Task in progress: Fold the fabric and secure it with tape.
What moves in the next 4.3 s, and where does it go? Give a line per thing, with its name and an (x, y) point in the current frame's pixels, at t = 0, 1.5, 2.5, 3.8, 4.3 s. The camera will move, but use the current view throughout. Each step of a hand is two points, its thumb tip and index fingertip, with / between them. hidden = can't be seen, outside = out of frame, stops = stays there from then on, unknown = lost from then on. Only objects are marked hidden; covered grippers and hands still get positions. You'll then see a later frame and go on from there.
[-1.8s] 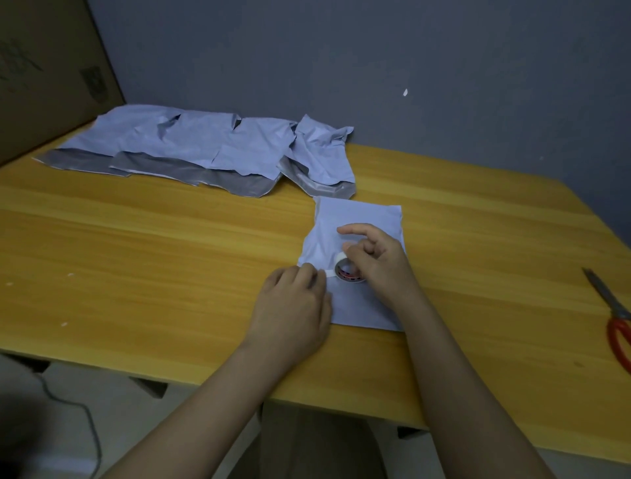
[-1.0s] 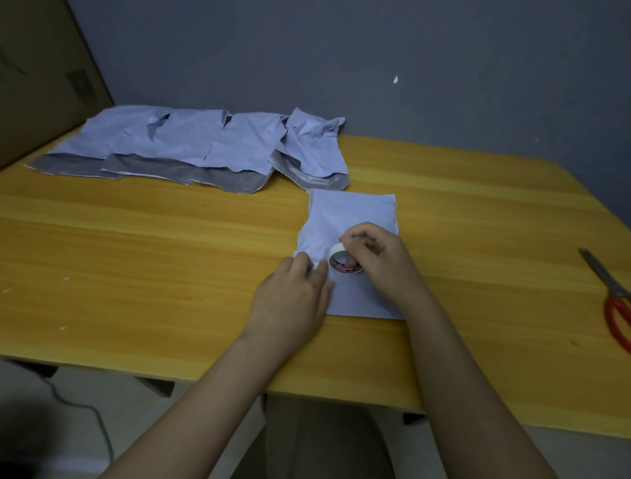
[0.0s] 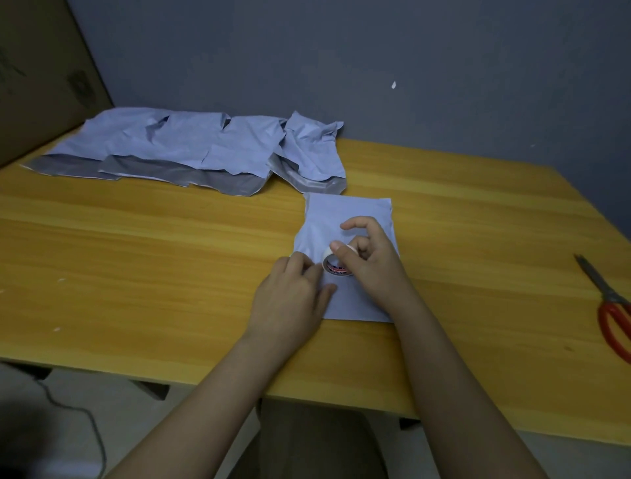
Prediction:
small roll of white tape: (339, 261) (347, 257) (366, 261) stops
left hand: (330, 286)/(311, 287) (329, 275)/(319, 247) (327, 286)/(314, 267) (323, 283)/(313, 266) (325, 280)/(319, 250)
right hand: (334, 241)/(341, 228) (334, 239)/(346, 214) (362, 232)/(356, 221) (351, 237)/(351, 204) (353, 239)/(344, 219)

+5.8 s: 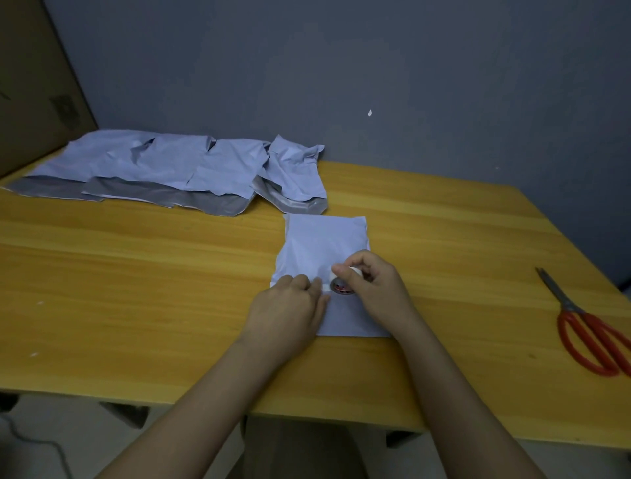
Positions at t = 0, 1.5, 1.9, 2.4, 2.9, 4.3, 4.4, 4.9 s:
small roll of white tape: (344, 281) (339, 279) (342, 277) (357, 278) (361, 280) stops
left hand: (324, 294)/(311, 297) (328, 312)/(314, 308) (330, 298)/(317, 300) (331, 297)/(318, 301) (330, 317)/(315, 303) (347, 303)/(332, 272) (349, 306)/(335, 274) (354, 303)/(331, 291)
right hand: (333, 265)/(342, 273) (333, 259)/(340, 266) (329, 255)/(336, 260) (341, 258)/(346, 264) (356, 261)/(350, 271) (353, 266)/(351, 261) (351, 266)/(350, 259) (349, 268)/(355, 267)

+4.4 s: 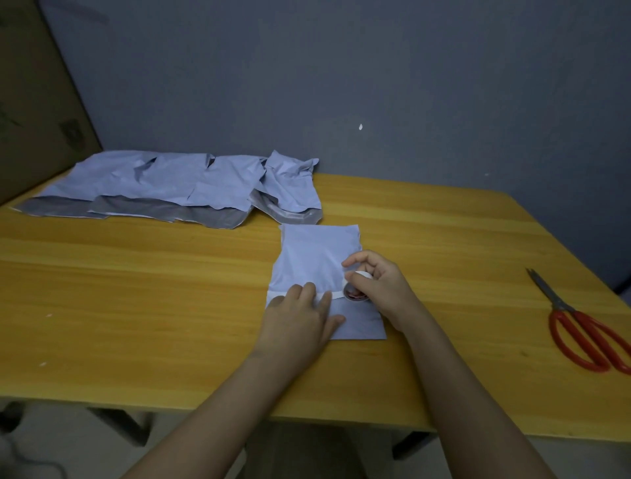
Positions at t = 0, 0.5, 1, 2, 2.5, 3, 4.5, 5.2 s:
left hand: (343, 310)/(329, 281) (347, 307)/(327, 297) (347, 308)/(327, 309) (349, 307)/(330, 310) (345, 320)/(330, 309) (346, 308)/(330, 309) (338, 302)/(331, 309) (337, 315)/(340, 310)
right hand: (345, 272)/(344, 266) (343, 274)/(349, 273) (343, 276)/(349, 279) (351, 269)/(354, 286) (349, 265)/(354, 279) (345, 268)/(352, 272) (355, 273)/(368, 278) (355, 270)/(371, 278)

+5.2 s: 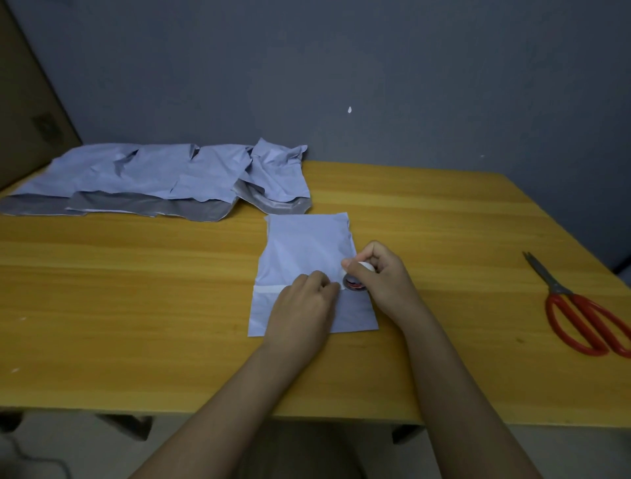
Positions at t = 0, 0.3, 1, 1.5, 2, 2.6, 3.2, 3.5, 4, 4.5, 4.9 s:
small roll of white tape: (358, 277) (355, 276) (356, 277) (357, 275) (365, 275) (377, 273) (384, 271) stops
left hand: (325, 307)/(328, 301) (329, 303)/(331, 306) (345, 293)/(337, 287) (343, 295)/(333, 297) (341, 294)/(332, 298) (341, 296)/(330, 295) (343, 295)/(332, 295) (345, 287)/(335, 283) (342, 307)/(334, 301) (334, 321)/(333, 313) (354, 285)/(350, 284)
right hand: (343, 260)/(359, 268) (347, 252)/(354, 267) (348, 258)/(363, 257) (346, 258)/(364, 249) (354, 256)/(369, 249) (363, 259)/(373, 249) (364, 266)/(368, 262) (376, 256)/(381, 255) (369, 263)/(368, 256) (369, 263)/(365, 256) (369, 264)/(362, 255)

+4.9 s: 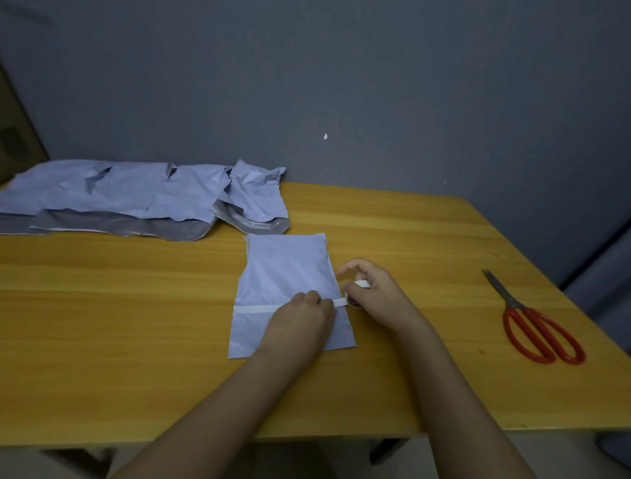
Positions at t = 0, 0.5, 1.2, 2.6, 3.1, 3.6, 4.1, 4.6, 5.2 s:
small roll of white tape: (359, 292) (359, 292) (361, 292) (364, 293) (371, 295) (373, 294) (363, 298) (368, 296) (373, 294)
red-handled scissors: (514, 305) (514, 305) (514, 305) (514, 305) (514, 305) (514, 305) (520, 310) (510, 305) (431, 289)
left hand: (331, 304)/(328, 303) (352, 313)/(333, 299) (363, 325)/(333, 317) (356, 324)/(341, 295) (341, 317)/(343, 290) (343, 304)/(346, 272) (429, 296)/(433, 270) (415, 277)/(415, 256) (375, 271)/(377, 271)
right hand: (345, 282)/(338, 275) (344, 282)/(338, 274) (342, 282)/(345, 276) (352, 284)/(358, 270) (358, 283)/(360, 282) (383, 275)/(372, 269) (523, 320)/(527, 308) (524, 321)/(534, 322) (423, 302)/(440, 311)

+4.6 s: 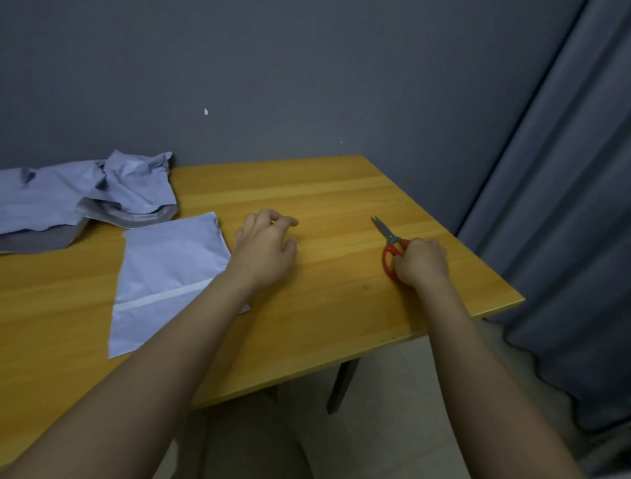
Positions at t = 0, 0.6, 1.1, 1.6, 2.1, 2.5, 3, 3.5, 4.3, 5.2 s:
small roll of white tape: (251, 262) (256, 259) (255, 260) (261, 243) (260, 240) (258, 238) (256, 238) (258, 229) (284, 216) (324, 230)
red-handled scissors: (395, 242) (314, 242) (309, 296) (281, 292) (263, 281) (260, 278) (255, 281) (261, 283) (321, 265) (342, 262)
folded lavender-grey mailer bag: (175, 278) (175, 278) (175, 278) (194, 279) (194, 278) (194, 278) (193, 278) (206, 277) stops
left hand: (293, 234)/(294, 215) (253, 236)/(259, 237) (258, 250)/(258, 258) (262, 234)/(263, 239) (259, 230)/(261, 235) (257, 228)/(259, 234) (256, 229)/(258, 235) (257, 219)/(260, 225) (279, 212)/(282, 217) (322, 230)/(325, 227)
right hand: (400, 252)/(410, 252) (301, 255)/(322, 260) (294, 305)/(331, 312) (264, 300)/(301, 308) (244, 289)/(286, 290) (242, 285)/(283, 287) (238, 286)/(275, 300) (243, 293)/(286, 297) (314, 276)/(344, 266) (326, 226)/(323, 223)

